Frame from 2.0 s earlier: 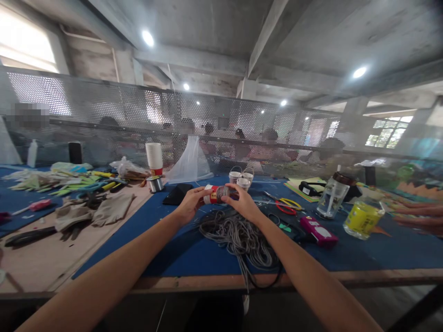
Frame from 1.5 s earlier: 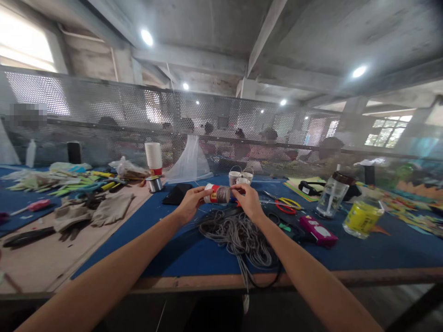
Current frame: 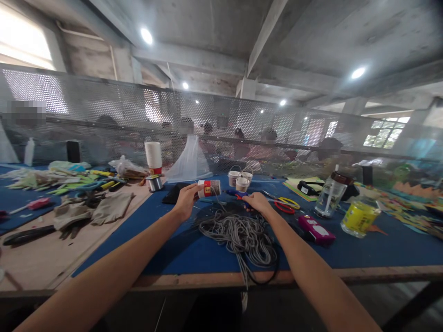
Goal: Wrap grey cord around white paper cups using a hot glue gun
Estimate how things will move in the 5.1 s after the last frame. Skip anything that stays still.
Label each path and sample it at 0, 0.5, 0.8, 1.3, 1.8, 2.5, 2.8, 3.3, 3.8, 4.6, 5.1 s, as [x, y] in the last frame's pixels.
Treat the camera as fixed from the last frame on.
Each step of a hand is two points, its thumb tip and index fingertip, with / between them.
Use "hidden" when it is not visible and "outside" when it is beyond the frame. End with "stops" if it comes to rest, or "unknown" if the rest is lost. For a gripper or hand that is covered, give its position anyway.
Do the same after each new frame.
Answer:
blue hot glue gun: [240, 196] [239, 179] [238, 176] [235, 180] [233, 184] [229, 188] stops
right hand: [242, 198]/[246, 206] [244, 184]/[241, 186] [240, 182]/[242, 181] [233, 187]/[233, 192] [230, 190]/[233, 194] [228, 193]/[233, 192] stops

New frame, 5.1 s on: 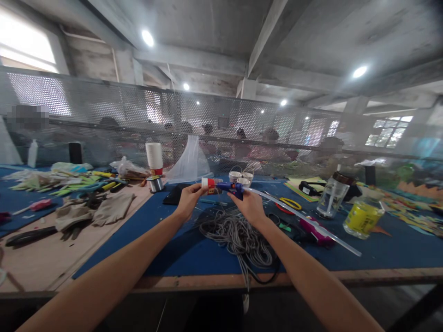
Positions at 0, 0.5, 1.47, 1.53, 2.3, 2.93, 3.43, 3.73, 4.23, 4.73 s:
red and white paper cup partly wrapped in cord: [212, 186] [212, 186] [215, 187] [215, 187] [214, 188] [207, 186] [211, 187] [213, 187] [216, 188] [220, 193]
blue hot glue gun: [230, 188] [231, 188] [233, 186] [233, 186] [239, 181] [236, 193] [234, 200] [228, 200] hidden hidden
left hand: [210, 186]/[211, 186] [210, 187]/[212, 186] [212, 189]/[214, 187] [213, 189]/[214, 187] [212, 188]/[213, 188] [206, 184]/[205, 184] [208, 186]/[210, 185] [210, 187]/[212, 185] [214, 190]/[216, 187] [220, 195]/[220, 194]

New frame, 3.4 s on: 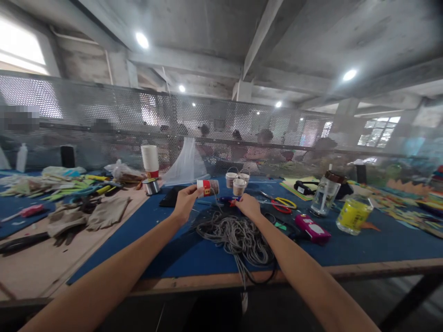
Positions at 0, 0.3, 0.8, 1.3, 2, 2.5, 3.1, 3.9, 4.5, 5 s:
red and white paper cup partly wrapped in cord: [208, 188] [209, 188] [213, 189] [217, 194] [219, 198] stops
left hand: [205, 188]/[206, 186] [207, 189]/[209, 186] [210, 191]/[212, 189] [216, 196]/[217, 195] [217, 199]/[219, 200] [216, 199]/[218, 200] [215, 200]/[218, 201] [217, 202]/[219, 203] [219, 203]/[220, 206] [217, 201]/[219, 202]
right hand: [234, 200]/[240, 202] [224, 193]/[225, 195] [221, 197]/[221, 198] [227, 190]/[227, 192] [228, 191]/[228, 193] [228, 191]/[229, 194] stops

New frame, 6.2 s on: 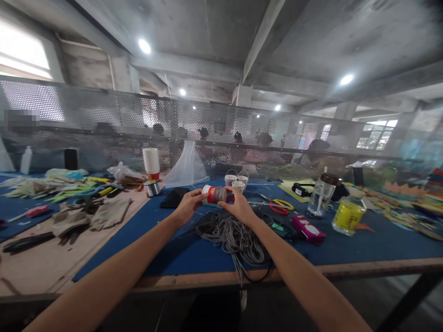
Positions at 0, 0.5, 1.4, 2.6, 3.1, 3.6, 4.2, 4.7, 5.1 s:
red and white paper cup partly wrapped in cord: [215, 195] [214, 195] [216, 194] [218, 194] [217, 194] [215, 194] [215, 193] [208, 190] [203, 188]
right hand: [219, 204]/[224, 188] [222, 205]/[223, 189] [220, 205]/[225, 189] [221, 204]/[226, 190] [221, 204]/[225, 190] [232, 196]/[227, 186] [231, 194]/[229, 192] [234, 195]/[229, 196] [244, 193]/[244, 194]

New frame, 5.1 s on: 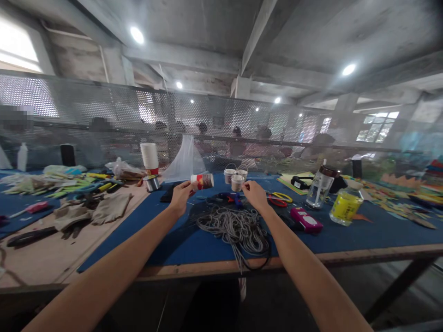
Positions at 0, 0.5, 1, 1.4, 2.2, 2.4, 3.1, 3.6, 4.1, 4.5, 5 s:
blue hot glue gun: [231, 196] [231, 196] [235, 183] [231, 177] [231, 173] [230, 176] [221, 187] stops
right hand: [243, 187]/[243, 188] [231, 199]/[240, 204] [238, 189]/[240, 195] [235, 183]/[233, 184] [230, 183]/[231, 185] [228, 186]/[227, 186] [220, 192]/[223, 192] [219, 194]/[223, 188] stops

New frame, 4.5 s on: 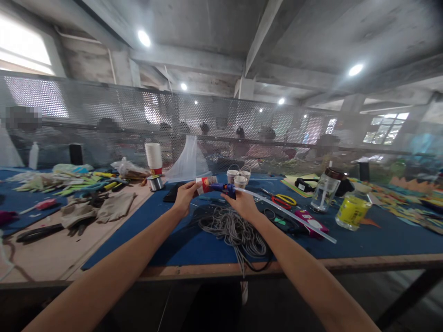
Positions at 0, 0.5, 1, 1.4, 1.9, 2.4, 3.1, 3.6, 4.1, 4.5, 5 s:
blue hot glue gun: [224, 189] [224, 188] [225, 188] [225, 187] [226, 186] [227, 185] [225, 188] [232, 181] [239, 187] [235, 198] [238, 198]
left hand: [204, 182]/[204, 183] [204, 183]/[204, 184] [205, 183]/[205, 184] [206, 183]/[206, 185] [207, 184]/[207, 184] [207, 185]/[208, 186] [205, 184]/[206, 184] [204, 183]/[203, 184] [203, 186]/[203, 183] [205, 186]/[206, 183] [211, 187]/[211, 183]
right hand: [222, 195]/[226, 189] [223, 194]/[225, 187] [223, 194]/[227, 188] [224, 193]/[228, 188] [225, 192]/[229, 188] [226, 191]/[230, 187] [224, 193]/[228, 190] [228, 188]/[230, 196] [238, 190]/[240, 198] [239, 195]/[245, 196] [211, 200]/[215, 197]

